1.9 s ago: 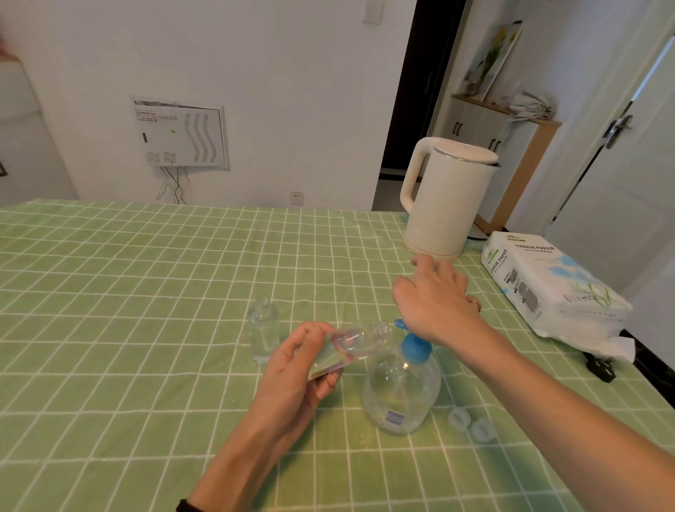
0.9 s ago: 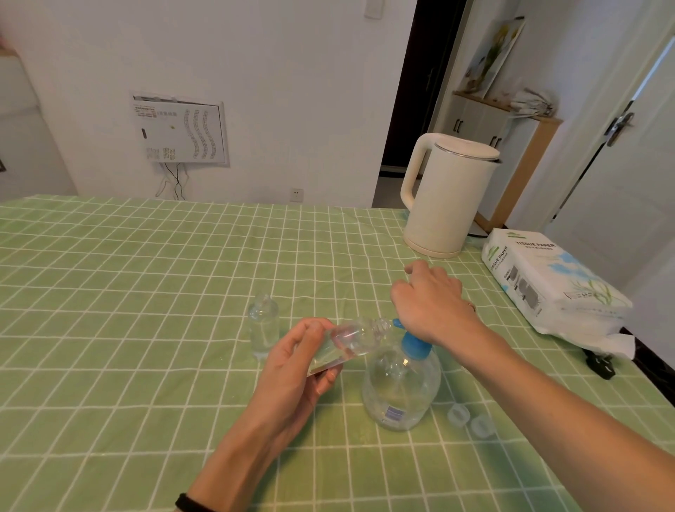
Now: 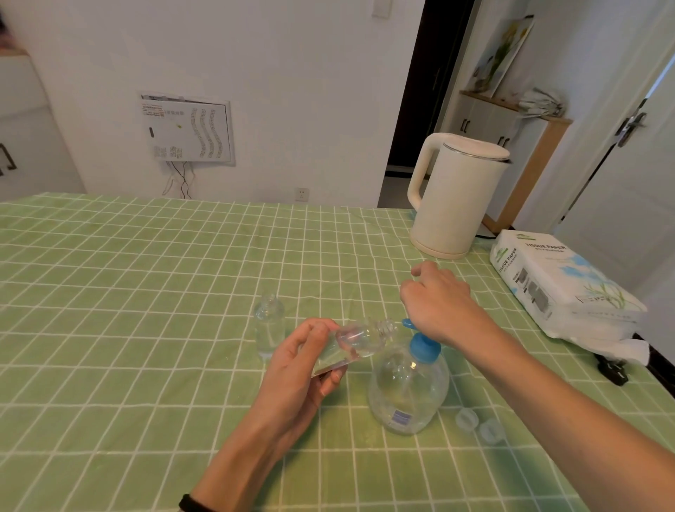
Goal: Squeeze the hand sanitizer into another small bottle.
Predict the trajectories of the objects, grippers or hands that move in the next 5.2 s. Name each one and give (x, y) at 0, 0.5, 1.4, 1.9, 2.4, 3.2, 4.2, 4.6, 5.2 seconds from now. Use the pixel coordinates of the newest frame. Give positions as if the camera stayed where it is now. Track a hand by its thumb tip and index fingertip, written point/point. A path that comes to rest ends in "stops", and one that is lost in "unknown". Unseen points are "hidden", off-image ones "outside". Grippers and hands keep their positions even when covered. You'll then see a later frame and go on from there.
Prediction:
left hand: (333, 329)/(344, 337) (341, 339)/(352, 325) (368, 374)/(363, 328) (364, 376)/(361, 330) (364, 375)/(364, 332) (364, 374)/(361, 331) (365, 375)/(364, 329) (368, 375)/(365, 329) (371, 378)/(366, 331)

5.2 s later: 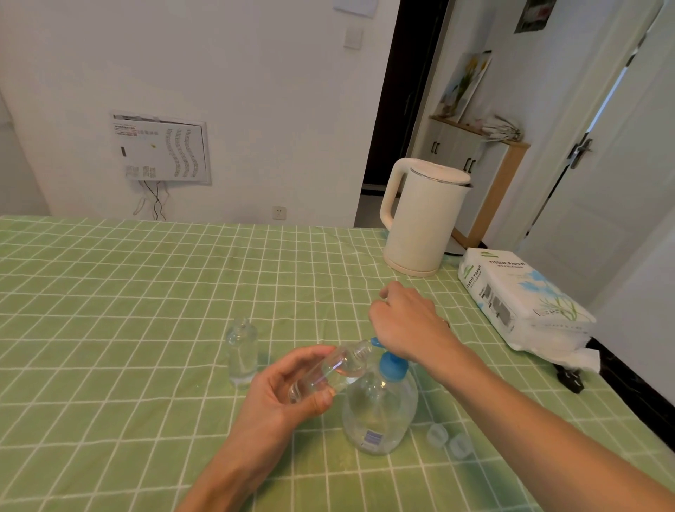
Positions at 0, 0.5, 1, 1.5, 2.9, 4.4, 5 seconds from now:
right hand: (381, 306)/(379, 301) (380, 303)/(379, 300) (379, 310)/(377, 309) (379, 312)/(375, 311) (382, 305)/(377, 304) (380, 314)/(373, 317) (380, 313)/(374, 317)

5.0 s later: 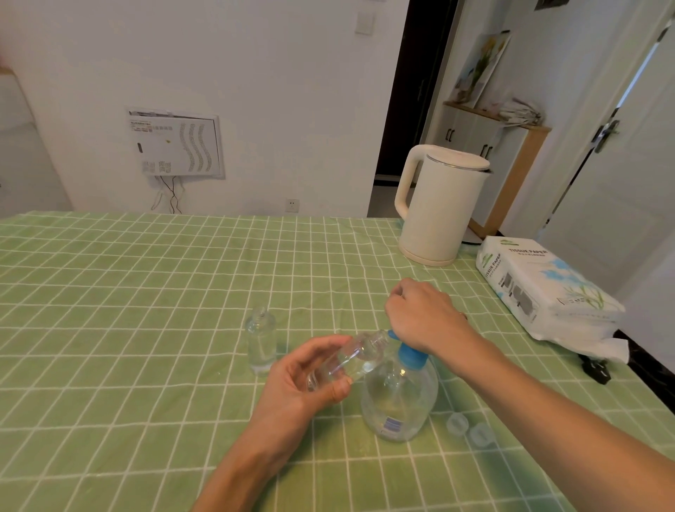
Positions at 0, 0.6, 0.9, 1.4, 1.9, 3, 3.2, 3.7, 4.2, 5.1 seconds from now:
right hand: (398, 302)/(392, 306) (397, 303)/(391, 305) (399, 294)/(393, 299) (397, 295)/(393, 298) (401, 294)/(399, 287) (398, 300)/(395, 295) (402, 292)/(399, 287) (401, 294)/(398, 292) stops

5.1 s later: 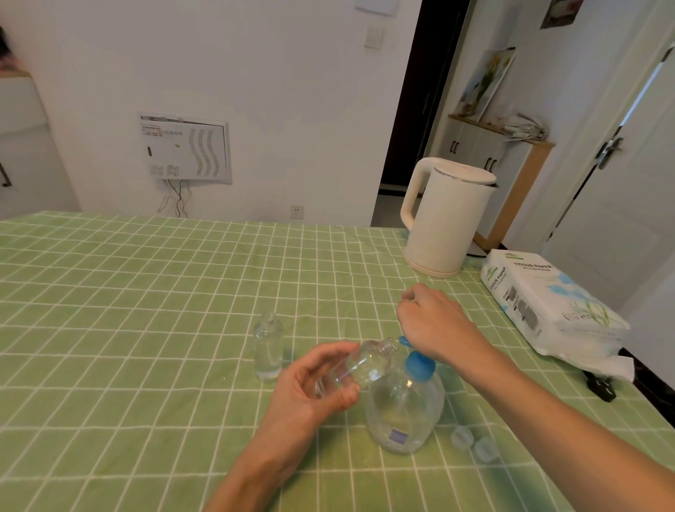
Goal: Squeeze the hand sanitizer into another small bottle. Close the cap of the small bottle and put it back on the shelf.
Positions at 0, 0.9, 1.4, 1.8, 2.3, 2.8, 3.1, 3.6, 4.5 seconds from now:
small clear plastic bottle: (356, 368) (353, 363) (349, 368) (330, 435) (324, 474) (328, 479) (308, 465) (293, 463) (294, 469)
small translucent bottle cap: (485, 450) (485, 450) (485, 450) (485, 450) (488, 450) (408, 448) (332, 407) (326, 428) (326, 441)
left hand: (366, 397)/(359, 349) (367, 399)/(358, 352) (359, 391)/(346, 341) (341, 464)/(321, 397) (329, 510)/(318, 434) (341, 507)/(324, 438) (319, 495)/(306, 431) (307, 490)/(296, 428) (308, 494)/(300, 433)
right hand: (407, 305)/(401, 305) (435, 285)/(413, 279) (458, 327)/(436, 306) (465, 400)/(463, 354) (480, 449)/(470, 432) (390, 436)/(375, 427) (325, 410)/(335, 388) (330, 421)/(321, 404) (324, 444)/(333, 378)

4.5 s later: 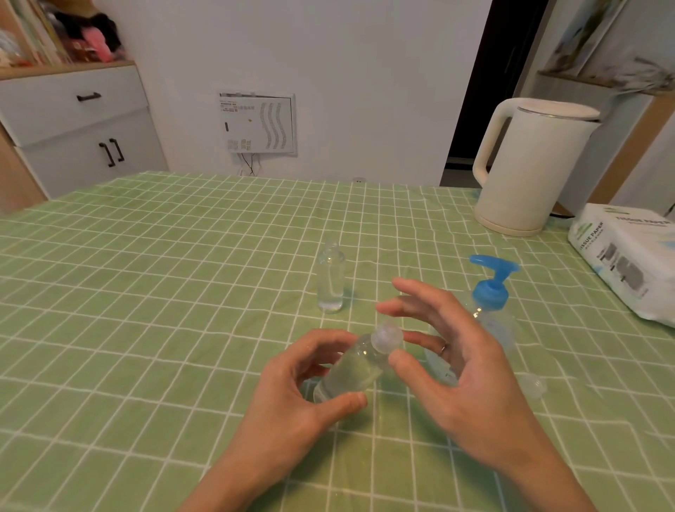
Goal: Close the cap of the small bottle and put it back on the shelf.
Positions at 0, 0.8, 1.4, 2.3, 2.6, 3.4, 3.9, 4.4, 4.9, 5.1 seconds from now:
small clear plastic bottle: (353, 371) (356, 379) (361, 386) (379, 342) (393, 326) (381, 321) stops
small clear plastic bottle: (331, 278) (331, 278) (331, 278) (331, 278) (331, 278) (331, 277) (310, 312) (349, 369) (354, 389) (356, 391)
small translucent bottle cap: (387, 338) (392, 347) (406, 356) (379, 302) (390, 287) (384, 288) stops
small translucent bottle cap: (534, 386) (534, 386) (534, 386) (534, 386) (529, 368) (511, 298) (476, 312) (422, 337) (397, 362) (400, 364)
left hand: (366, 398)/(360, 343) (370, 404)/(366, 346) (375, 404)/(372, 349) (378, 357)/(375, 314) (389, 345)/(387, 300) (347, 294)/(326, 261) (327, 333)/(307, 292) (363, 400)/(347, 344) (371, 416)/(365, 361) (373, 418)/(368, 364)
right hand: (384, 347)/(396, 284) (383, 356)/(393, 288) (386, 354)/(394, 295) (550, 318)/(555, 317) (508, 402)/(504, 363) (499, 302)/(499, 282) (469, 316)/(460, 295) (412, 345)/(428, 326) (392, 376)/(384, 338) (385, 385)/(389, 333)

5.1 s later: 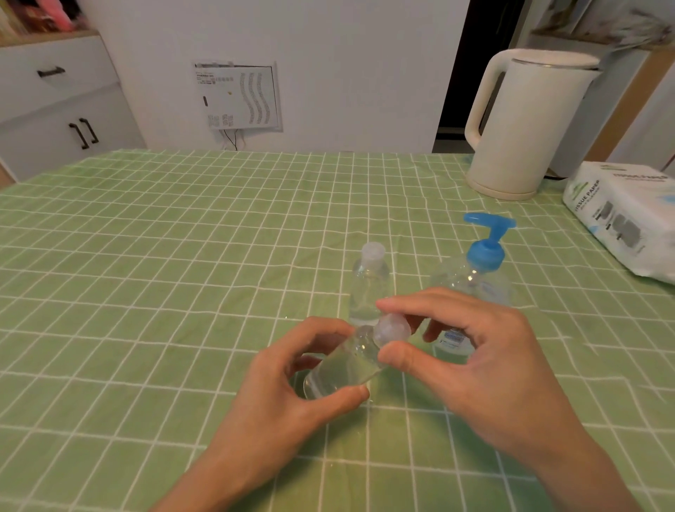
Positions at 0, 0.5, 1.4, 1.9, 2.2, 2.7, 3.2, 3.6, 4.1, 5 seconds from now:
small clear plastic bottle: (369, 288) (369, 288) (369, 288) (369, 288) (369, 288) (369, 288) (372, 291) (376, 289) (384, 286) outside
small clear plastic bottle: (347, 362) (347, 362) (347, 364) (346, 364) (343, 359) (327, 294) (336, 287) (340, 289) (345, 288) outside
small translucent bottle cap: (373, 253) (373, 253) (373, 253) (373, 253) (373, 253) (373, 253) (372, 253) (375, 254) (379, 252) outside
small translucent bottle cap: (391, 330) (390, 325) (389, 328) (387, 328) (391, 330) (329, 259) (335, 252) (338, 256) (343, 255) hidden
hand sanitizer bottle with blue pump: (471, 292) (471, 292) (471, 292) (471, 292) (471, 292) (471, 292) (476, 299) (472, 297) (474, 297) outside
left hand: (366, 388)/(359, 334) (367, 385)/(360, 332) (367, 390)/(358, 333) (364, 391)/(354, 334) (365, 390)/(355, 334) (348, 323)/(330, 278) (363, 326)/(360, 259) (378, 319)/(380, 278) (387, 321)/(389, 272) outside
right hand: (376, 354)/(379, 299) (387, 341)/(389, 271) (384, 341)/(382, 276) (385, 340)/(369, 297) (382, 331)/(377, 319) (502, 265)/(526, 218) (430, 339)/(478, 248) (432, 339)/(467, 262) (435, 338)/(469, 262) outside/(168, 444)

